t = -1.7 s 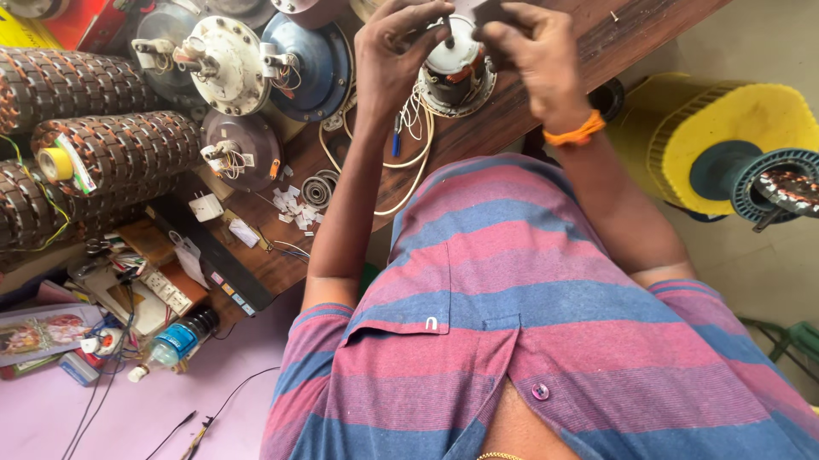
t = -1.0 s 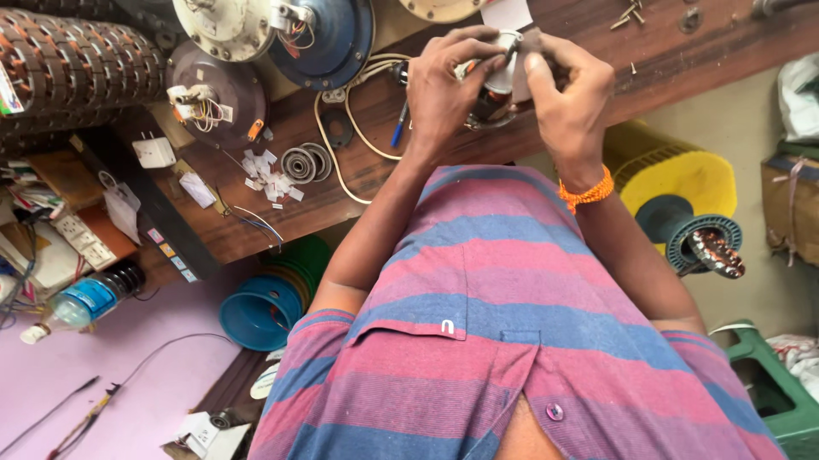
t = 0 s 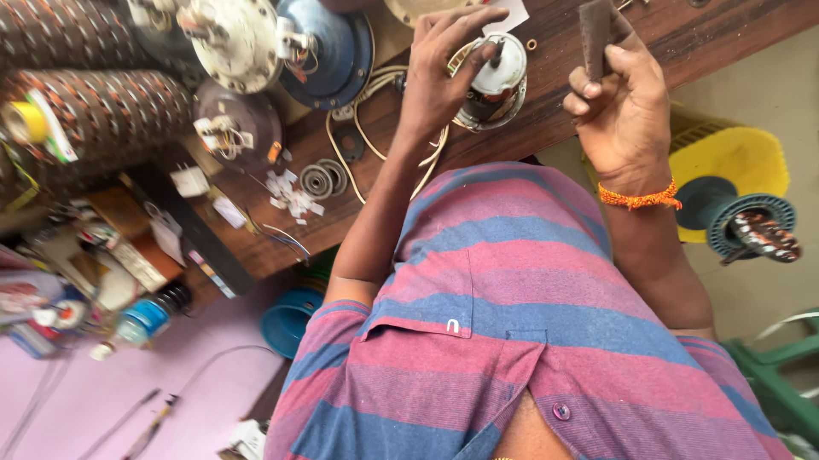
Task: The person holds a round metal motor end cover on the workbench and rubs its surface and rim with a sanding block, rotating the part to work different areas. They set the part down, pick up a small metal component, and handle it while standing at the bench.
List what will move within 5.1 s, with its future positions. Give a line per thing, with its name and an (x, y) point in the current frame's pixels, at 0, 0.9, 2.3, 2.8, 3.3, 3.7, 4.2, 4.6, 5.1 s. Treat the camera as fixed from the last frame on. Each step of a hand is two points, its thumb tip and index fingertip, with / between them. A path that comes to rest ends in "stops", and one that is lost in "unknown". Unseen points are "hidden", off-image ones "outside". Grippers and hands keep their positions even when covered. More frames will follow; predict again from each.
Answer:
small motor with white end cover: (490, 82) (493, 53) (496, 72) (496, 59) (484, 59) (479, 61) (492, 72) (494, 67) (480, 58)
folded brown sandpaper: (594, 41) (505, 1) (518, 14) (533, 20) (499, 6) (499, 17) (505, 32) (511, 20) (580, 14)
left hand: (492, 50)/(500, 20) (489, 12)/outside (492, 35)/(492, 12) (498, 23)/(499, 7) (493, 14)/outside (480, 41)/(484, 4) (496, 44)/(497, 21) (503, 38)/(493, 21) (491, 13)/(494, 6)
right hand: (616, 46)/(603, 10) (506, 5)/outside (517, 18)/outside outside/(541, 9) (502, 1)/outside (508, 2)/(498, 2) (514, 13)/(506, 5) outside/(523, 13) outside

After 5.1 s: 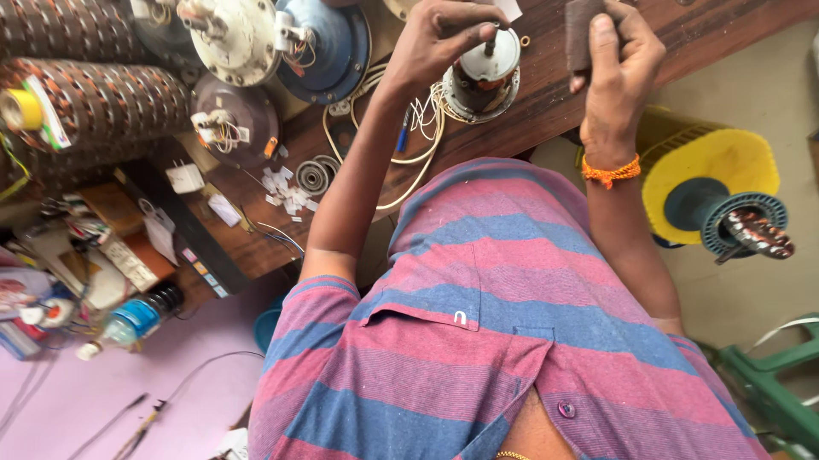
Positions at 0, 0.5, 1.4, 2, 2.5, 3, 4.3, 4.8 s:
small motor with white end cover: (484, 73) (480, 70) (499, 80) (491, 84) (488, 87) (512, 85) (542, 80) (549, 77)
folded brown sandpaper: (581, 34) (503, 26) (526, 44) (661, 22) (629, 66) (623, 33) (563, 34) (560, 30)
left hand: (495, 31)/(497, 24) (486, 53)/(484, 13) (503, 62)/(496, 42) (506, 46)/(499, 32) (461, 78)/(455, 57) (508, 76)/(493, 55) (539, 60)/(529, 37) (557, 49)/(536, 28)
right hand: (600, 15)/(583, 10) (504, 11)/(501, 5) (531, 23)/(519, 25) (688, 18)/outside (647, 70)/(649, 44) (626, 54)/(620, 22) (550, 28)/(570, 26) (559, 25)/(579, 19)

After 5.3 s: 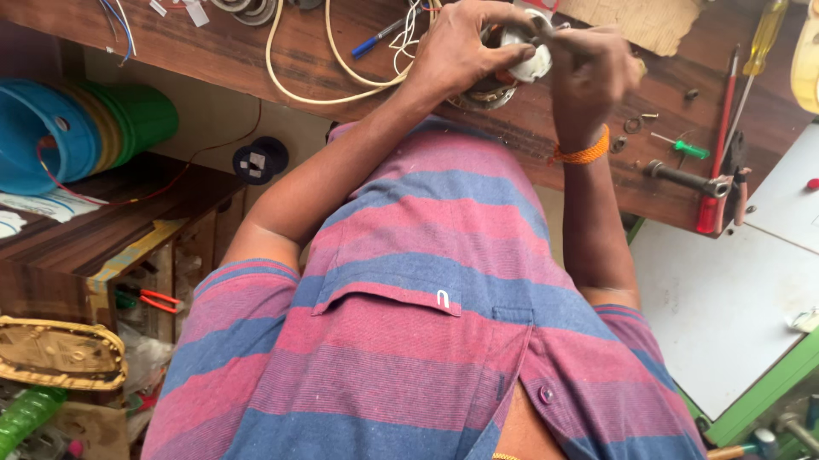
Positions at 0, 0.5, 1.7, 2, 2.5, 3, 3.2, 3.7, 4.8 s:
small motor with white end cover: (504, 69) (504, 69) (489, 65) (500, 67) (507, 73) (519, 74) (524, 75) (531, 65) (493, 60)
folded brown sandpaper: (550, 32) (556, 42) (544, 19) (545, 31) (547, 31) (559, 42) stops
left hand: (526, 51)/(530, 21) (522, 59)/(528, 29) (514, 47)/(518, 22) (533, 48)/(538, 30) (542, 47)/(546, 42) (543, 73)/(557, 38) (547, 76)/(559, 32) (550, 77)/(539, 48) (527, 84)/(531, 74)
right hand: (552, 32)/(569, 39) (576, 41)/(584, 44) (543, 24)/(564, 34) (549, 32)/(563, 41) (557, 36)/(573, 42) (566, 46)/(585, 53) (564, 46)/(586, 53) (575, 47)/(595, 46) (569, 49)/(584, 53)

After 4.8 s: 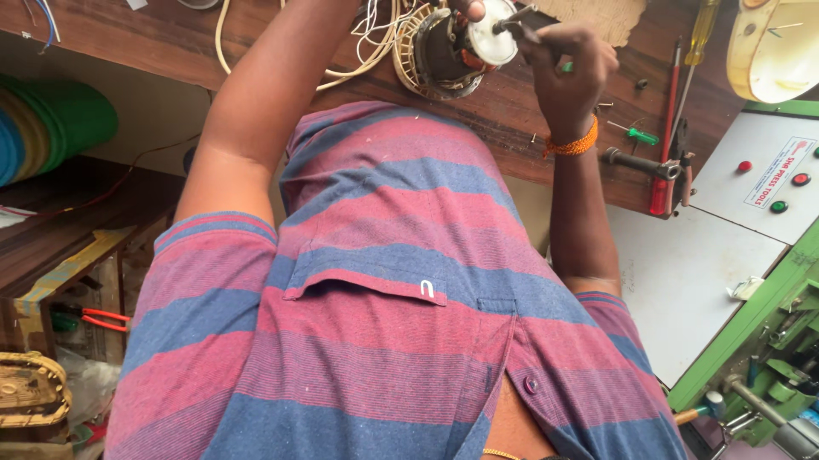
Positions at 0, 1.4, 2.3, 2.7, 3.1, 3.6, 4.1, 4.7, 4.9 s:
small motor with white end cover: (458, 46) (459, 53) (462, 49) (475, 45) (475, 50) (466, 42) (464, 38) (477, 33) (476, 39)
folded brown sandpaper: (525, 26) (533, 24) (533, 23) (536, 15) (508, 22) (539, 4) (512, 19) (542, 1) (524, 12)
left hand: (493, 70)/(496, 61) (489, 77)/(490, 57) (473, 79)/(493, 27) (491, 70)/outside (495, 63)/(504, 38) (488, 53)/(503, 51) (486, 35)/(497, 14) (493, 65)/outside (491, 64)/outside
right hand: (532, 36)/(547, 39) (531, 23)/(545, 30) (534, 28)/(552, 35) (537, 20)/(553, 30) (530, 21)/(548, 29) (545, 11)/(562, 25) (528, 21)/(545, 24) (542, 4)/(561, 17) (525, 12)/(546, 27)

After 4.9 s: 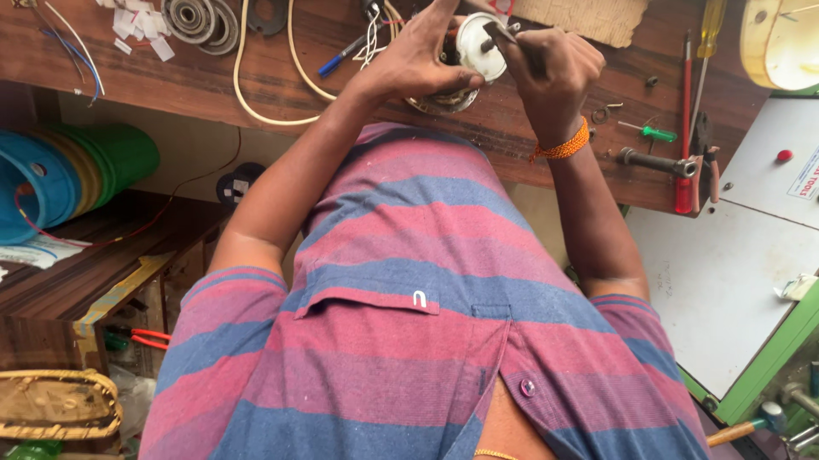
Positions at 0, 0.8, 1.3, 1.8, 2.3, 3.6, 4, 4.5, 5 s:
small motor with white end cover: (465, 61) (468, 57) (476, 48) (478, 60) (473, 52) (473, 52) (479, 49) (485, 46) (496, 48)
folded brown sandpaper: (502, 34) (510, 24) (554, 109) (518, 116) hidden outside hidden hidden hidden
small brass bushing: hidden hidden hidden (547, 64) (531, 52) outside outside outside hidden
left hand: (479, 84)/outside (486, 83)/outside (490, 57)/(537, 0) (504, 42)/(507, 19) outside outside (517, 69)/outside (530, 57)/outside (541, 45)/outside
right hand: (503, 35)/(523, 47) (502, 32)/(523, 45) (567, 94)/(567, 112) (532, 108)/(536, 114) (500, 68)/(509, 59) (529, 32)/outside (530, 37)/(541, 13) (520, 31)/outside (545, 11)/outside

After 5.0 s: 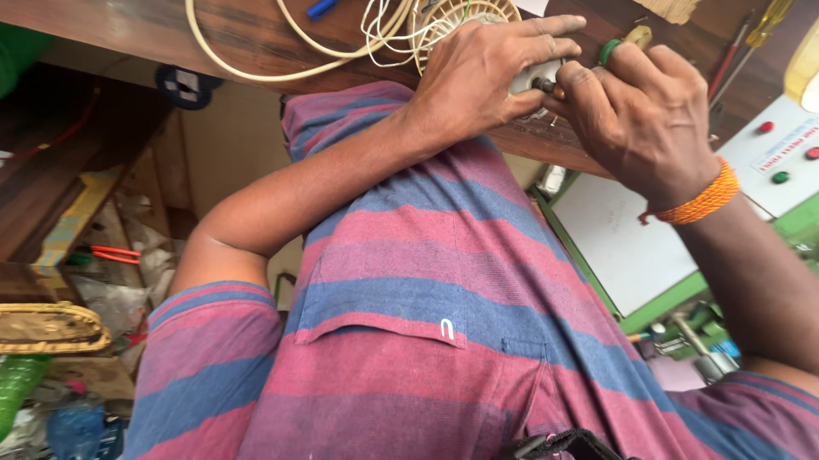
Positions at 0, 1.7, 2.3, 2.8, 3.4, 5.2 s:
small motor with white end cover: (502, 69) (525, 66) (535, 66) (510, 72) (450, 42) (530, 50)
small brass bushing: hidden (578, 85) (575, 94) stops
left hand: (545, 103)/(574, 56) (590, 86)/(604, 26) (591, 84)/(596, 34) (542, 95)/(577, 52) (532, 24)/(484, 34) (508, 122)/(534, 12)
right hand: (556, 95)/(575, 82) (576, 103)/(623, 102) (589, 81)/(603, 78) (606, 104)/(581, 91) (534, 57)/(521, 50) (592, 98)/(607, 38)

